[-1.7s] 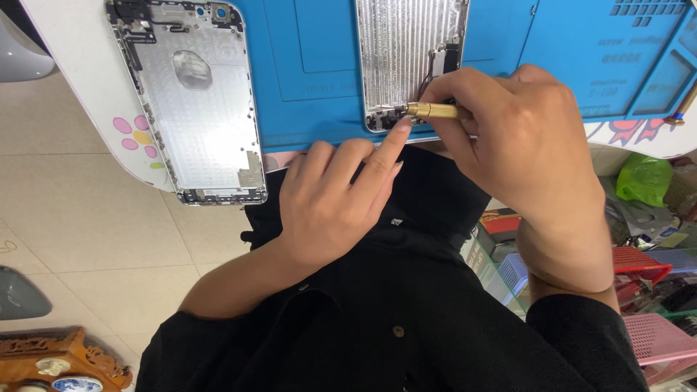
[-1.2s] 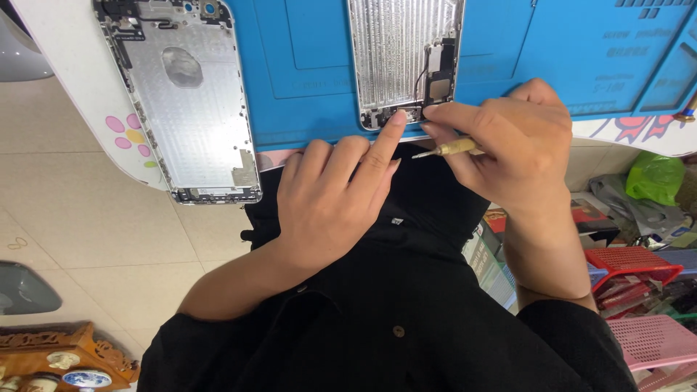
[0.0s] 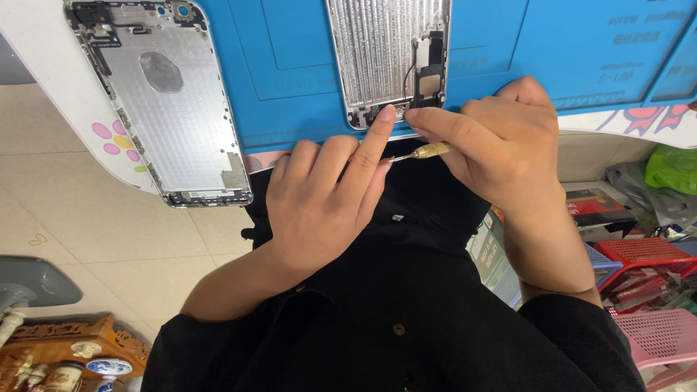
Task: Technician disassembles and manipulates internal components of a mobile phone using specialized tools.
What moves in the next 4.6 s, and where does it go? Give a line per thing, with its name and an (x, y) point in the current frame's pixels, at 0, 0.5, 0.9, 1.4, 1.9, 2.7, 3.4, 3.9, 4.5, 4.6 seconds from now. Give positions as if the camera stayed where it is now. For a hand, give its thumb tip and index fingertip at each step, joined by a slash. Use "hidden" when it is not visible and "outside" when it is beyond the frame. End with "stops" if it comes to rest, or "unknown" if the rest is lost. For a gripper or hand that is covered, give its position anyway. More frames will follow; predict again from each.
gold precision screwdriver: (437, 149) (435, 147) (527, 134) outside outside (641, 18) (545, 40) outside outside outside
left hand: (388, 162)/(389, 111) (385, 163)/(387, 113) (407, 193)/(417, 163) (417, 167)/(433, 141) (413, 168)/(430, 137) (414, 166)/(426, 135) (413, 157)/(424, 121) (414, 150)/(406, 128) (421, 138)/(414, 112) (416, 140)/(410, 116)
right hand: (418, 128)/(419, 114) (411, 124)/(414, 113) (459, 118)/(486, 92) outside outside (610, 27)/(638, 21) (505, 25)/outside (610, 19)/outside outside outside

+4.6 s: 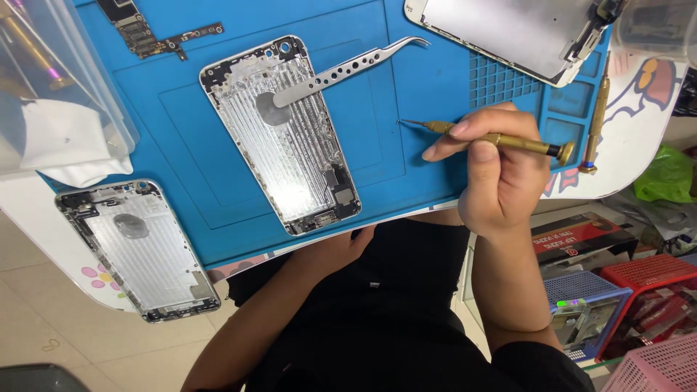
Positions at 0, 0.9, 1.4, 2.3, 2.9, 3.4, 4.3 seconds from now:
gold precision screwdriver: (495, 139) (500, 145) (475, 253) (425, 246) (427, 247) (426, 246) (426, 240)
left hand: (374, 225)/(367, 205) (379, 241)/(381, 220) (380, 254)/(384, 239) (375, 250)/(376, 244) (379, 250)/(374, 248) (380, 252)/(375, 248) (381, 257)/(376, 243)
right hand: (482, 140)/(466, 131) (489, 148)/(466, 140) (474, 258)/(460, 239) (423, 247)/(411, 241) (427, 253)/(414, 241) (425, 252)/(414, 240) (423, 247)/(412, 234)

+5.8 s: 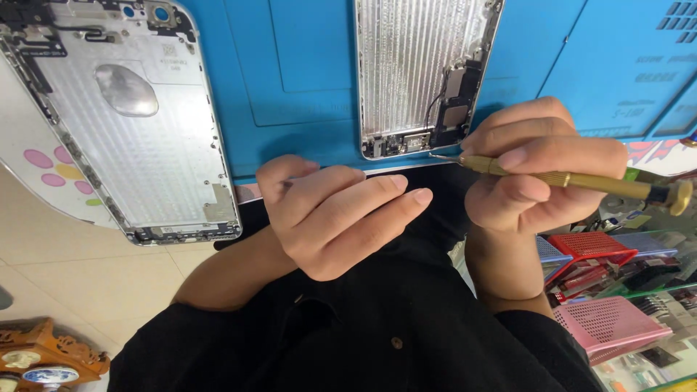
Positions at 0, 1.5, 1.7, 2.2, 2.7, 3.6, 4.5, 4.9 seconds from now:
gold precision screwdriver: (561, 179) (585, 185) (589, 188) (588, 188) (584, 183) (574, 162) (557, 198) (549, 196)
left hand: (407, 200)/(427, 196) (451, 188)/(442, 168) (445, 182)/(446, 171) (447, 185)/(447, 173) (453, 201)/(444, 168) (428, 169)/(424, 134) (407, 164)/(421, 132) (416, 167)/(424, 146)
right hand: (514, 190)/(531, 147) (571, 204)/(548, 166) (579, 209)/(551, 168) (578, 208)/(550, 167) (571, 202)/(541, 166) (544, 178)/(536, 139) (513, 215)/(518, 155) (497, 212)/(505, 153)

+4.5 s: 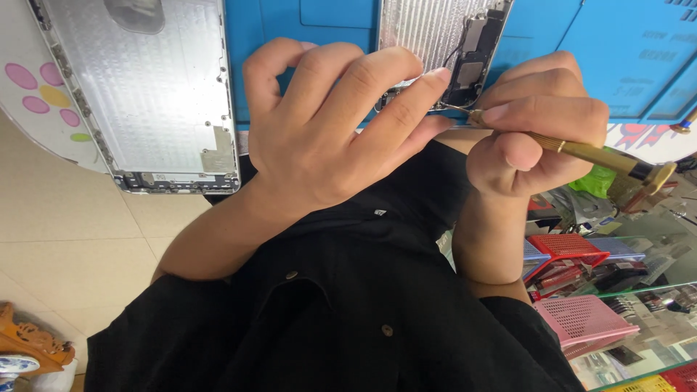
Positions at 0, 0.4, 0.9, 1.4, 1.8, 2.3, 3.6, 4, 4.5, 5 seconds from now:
gold precision screwdriver: (558, 145) (550, 144) (544, 141) (543, 143) (588, 90) (558, 104) (525, 135) (516, 103) (486, 112) (521, 133)
left hand: (408, 118)/(426, 72) (418, 115)/(429, 84) (417, 119)/(422, 86) (419, 120)/(421, 87) (423, 122)/(418, 89) (426, 118)/(418, 87) (436, 122)/(444, 97) (451, 118)/(440, 106) (471, 152)/(486, 117) (498, 138)/(508, 129)
right hand: (515, 160)/(518, 109) (499, 158)/(505, 109) (491, 151)/(503, 103) (489, 152)/(501, 104) (519, 102)/(541, 81) (490, 98)/(527, 75) (472, 106)/(493, 103) (472, 92)/(490, 96) (458, 123)/(494, 114) (486, 153)/(551, 114)

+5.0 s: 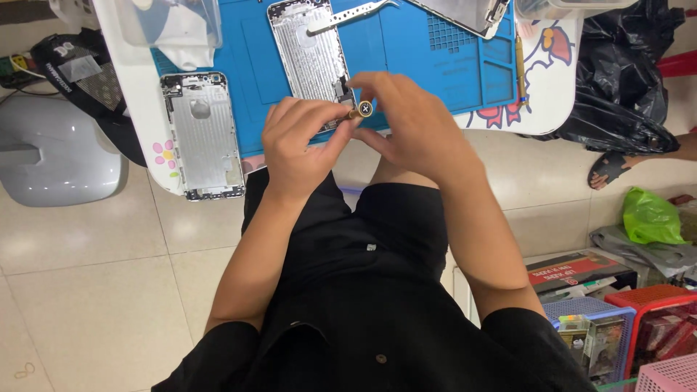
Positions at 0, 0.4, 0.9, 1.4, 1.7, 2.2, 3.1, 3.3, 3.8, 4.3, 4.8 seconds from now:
gold precision screwdriver: (356, 112) hidden hidden hidden (408, 95) (441, 54) (407, 80) (396, 89) stops
left hand: (354, 120)/(346, 111) (339, 125)/(333, 115) (340, 133)/(328, 118) (338, 134)/(329, 120) (338, 133)/(328, 119) (342, 131)/(332, 113) (350, 116)/(340, 98) (352, 120)/(342, 104) (351, 120)/(346, 108) stops
right hand: (351, 128)/(354, 98) (345, 121)/(350, 111) (336, 123)/(360, 110) (345, 127)/(358, 115) (386, 85)/(391, 75) (444, 47)/(433, 51) (415, 69)/(401, 78) (403, 77)/(392, 85) (402, 79)/(392, 87) stops

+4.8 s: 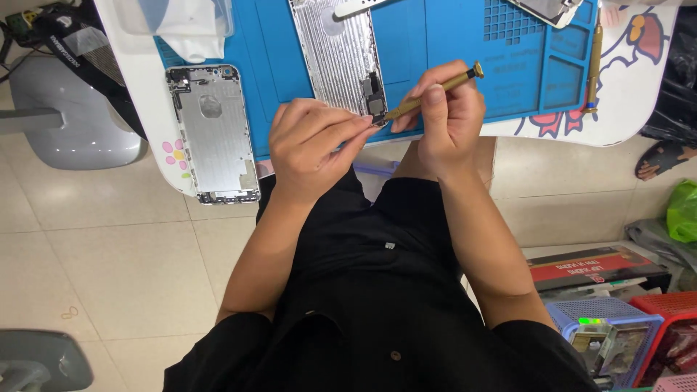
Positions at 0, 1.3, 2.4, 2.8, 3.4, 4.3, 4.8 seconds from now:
gold precision screwdriver: (429, 96) (427, 98) (416, 105) (406, 121) (402, 120) (396, 125) (372, 130)
left hand: (375, 129)/(365, 123) (369, 126)/(360, 124) (365, 137)/(347, 102) (367, 138)/(350, 103) (364, 137)/(345, 109) (361, 144)/(343, 124) (358, 144)/(343, 126)
right hand: (434, 87)/(422, 92) (433, 87)/(421, 91) (404, 101)/(410, 98) (387, 121)/(399, 111) (382, 124)/(397, 112) (369, 123)/(386, 113) (346, 132)/(355, 126)

